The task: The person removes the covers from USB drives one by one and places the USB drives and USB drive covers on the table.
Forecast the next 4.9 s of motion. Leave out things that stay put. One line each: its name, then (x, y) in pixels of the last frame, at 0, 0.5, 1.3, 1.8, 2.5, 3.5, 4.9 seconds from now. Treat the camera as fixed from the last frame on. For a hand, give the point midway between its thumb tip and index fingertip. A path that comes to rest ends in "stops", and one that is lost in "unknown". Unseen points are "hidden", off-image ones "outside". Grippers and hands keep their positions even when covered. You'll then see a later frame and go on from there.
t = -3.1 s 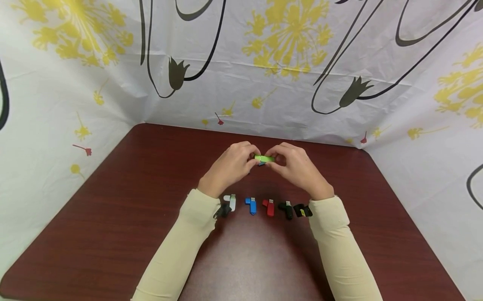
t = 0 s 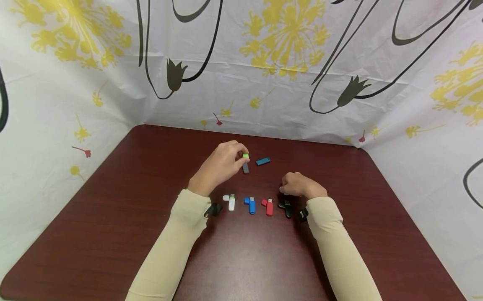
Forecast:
lime green USB cover: (246, 156) (248, 158) (261, 166) (273, 180) hidden hidden (280, 187)
left hand: (253, 160) (255, 162) (270, 170) (281, 182) (284, 185) (287, 186) (249, 151)
right hand: (289, 190) (290, 191) (295, 181) (295, 174) (296, 173) (298, 173) (280, 155)

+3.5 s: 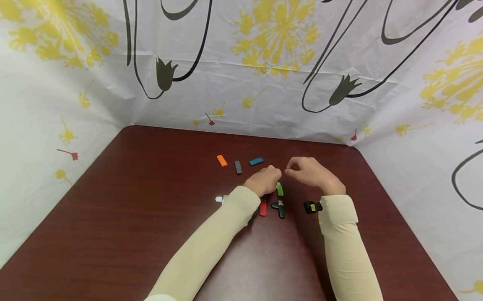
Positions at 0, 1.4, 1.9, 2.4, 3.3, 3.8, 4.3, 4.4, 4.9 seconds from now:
teal USB cover: (251, 163) (251, 163) (251, 163) (250, 163) (250, 154) (251, 153) (254, 153) (253, 153) (250, 154)
left hand: (280, 186) (241, 151) (240, 150) (240, 150) (239, 149) (248, 150) (260, 154) stops
right hand: (291, 172) (273, 155) (262, 155) (260, 163) (261, 158) (262, 157) (267, 157) (266, 157) (262, 157)

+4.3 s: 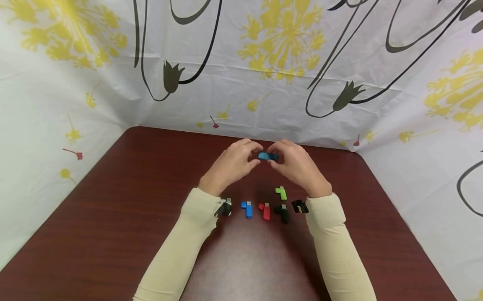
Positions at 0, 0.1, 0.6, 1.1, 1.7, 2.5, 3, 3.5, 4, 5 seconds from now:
teal USB drive: (269, 156) (269, 156) (266, 156) (267, 156) (268, 155) (296, 147) (282, 157) (270, 169) hidden hidden
teal USB cover: (260, 156) (259, 155) (257, 156) (257, 156) (258, 156) (241, 145) (254, 150) (258, 155) stops
left hand: (266, 157) (267, 158) (264, 159) (264, 159) (267, 158) (249, 147) (262, 152) (266, 157) stops
right hand: (272, 160) (272, 160) (268, 160) (268, 160) (270, 159) (299, 150) (284, 160) (275, 172) (270, 188) (268, 193)

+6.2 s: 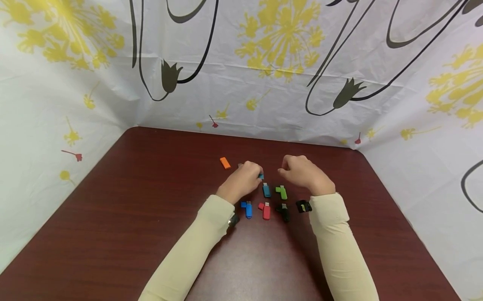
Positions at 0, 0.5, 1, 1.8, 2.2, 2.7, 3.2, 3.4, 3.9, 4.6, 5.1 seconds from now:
teal USB cover: (261, 176) hidden hidden (262, 188) stops
gray USB drive: (241, 169) (241, 169) (241, 169) (241, 169) (241, 169) (241, 169) (241, 169) (241, 169) (243, 171) (245, 173) (241, 159)
gray USB cover: (242, 174) (242, 174) (242, 174) (242, 174) (242, 174) (242, 174) (242, 174) (242, 174) (241, 176) (239, 173) (235, 159)
left hand: (267, 179) (266, 185) (267, 186) (262, 173) (246, 152) (233, 139) (232, 138) (232, 138) (234, 139) (236, 142) (237, 142)
right hand: (286, 172) (288, 170) (288, 171) (289, 170) (287, 165) (274, 157) (250, 160) (247, 165) (247, 172) (251, 173) (247, 161)

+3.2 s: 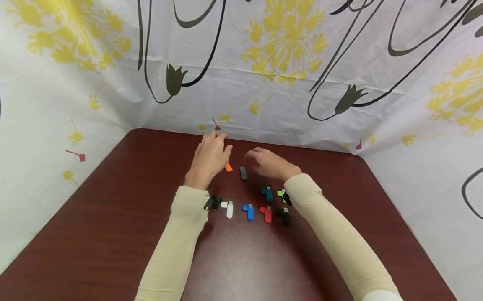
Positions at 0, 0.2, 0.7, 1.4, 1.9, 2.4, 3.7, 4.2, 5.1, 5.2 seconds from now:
gray USB drive: (243, 171) (243, 171) (246, 174) (248, 175) (245, 161) (250, 154) (256, 153) stops
gray USB cover: (244, 177) (244, 177) (243, 179) (242, 175) (238, 161) (243, 154) (249, 153) stops
left hand: (235, 141) (235, 141) (238, 142) (239, 145) (241, 145) (246, 148) (254, 155) stops
right hand: (253, 163) (250, 168) (250, 174) (253, 176) (250, 164) (253, 157) (259, 155) (262, 155) stops

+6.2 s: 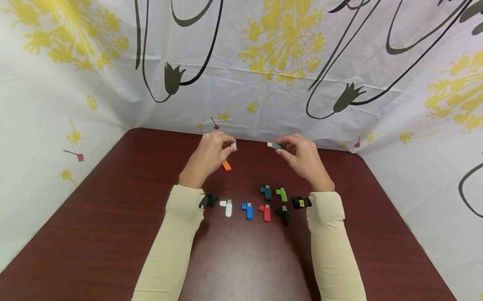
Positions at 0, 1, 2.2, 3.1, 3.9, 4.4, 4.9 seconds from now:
gray USB drive: (275, 145) (256, 160) hidden hidden (249, 191) stops
gray USB cover: (234, 145) (238, 146) (240, 147) (241, 148) (247, 169) (247, 175) (246, 181)
left hand: (243, 148) (245, 149) (247, 150) (249, 150) (253, 172) (252, 184) (251, 188)
right hand: (280, 148) (260, 166) (249, 193) (253, 188) (276, 159) (278, 158) (280, 156)

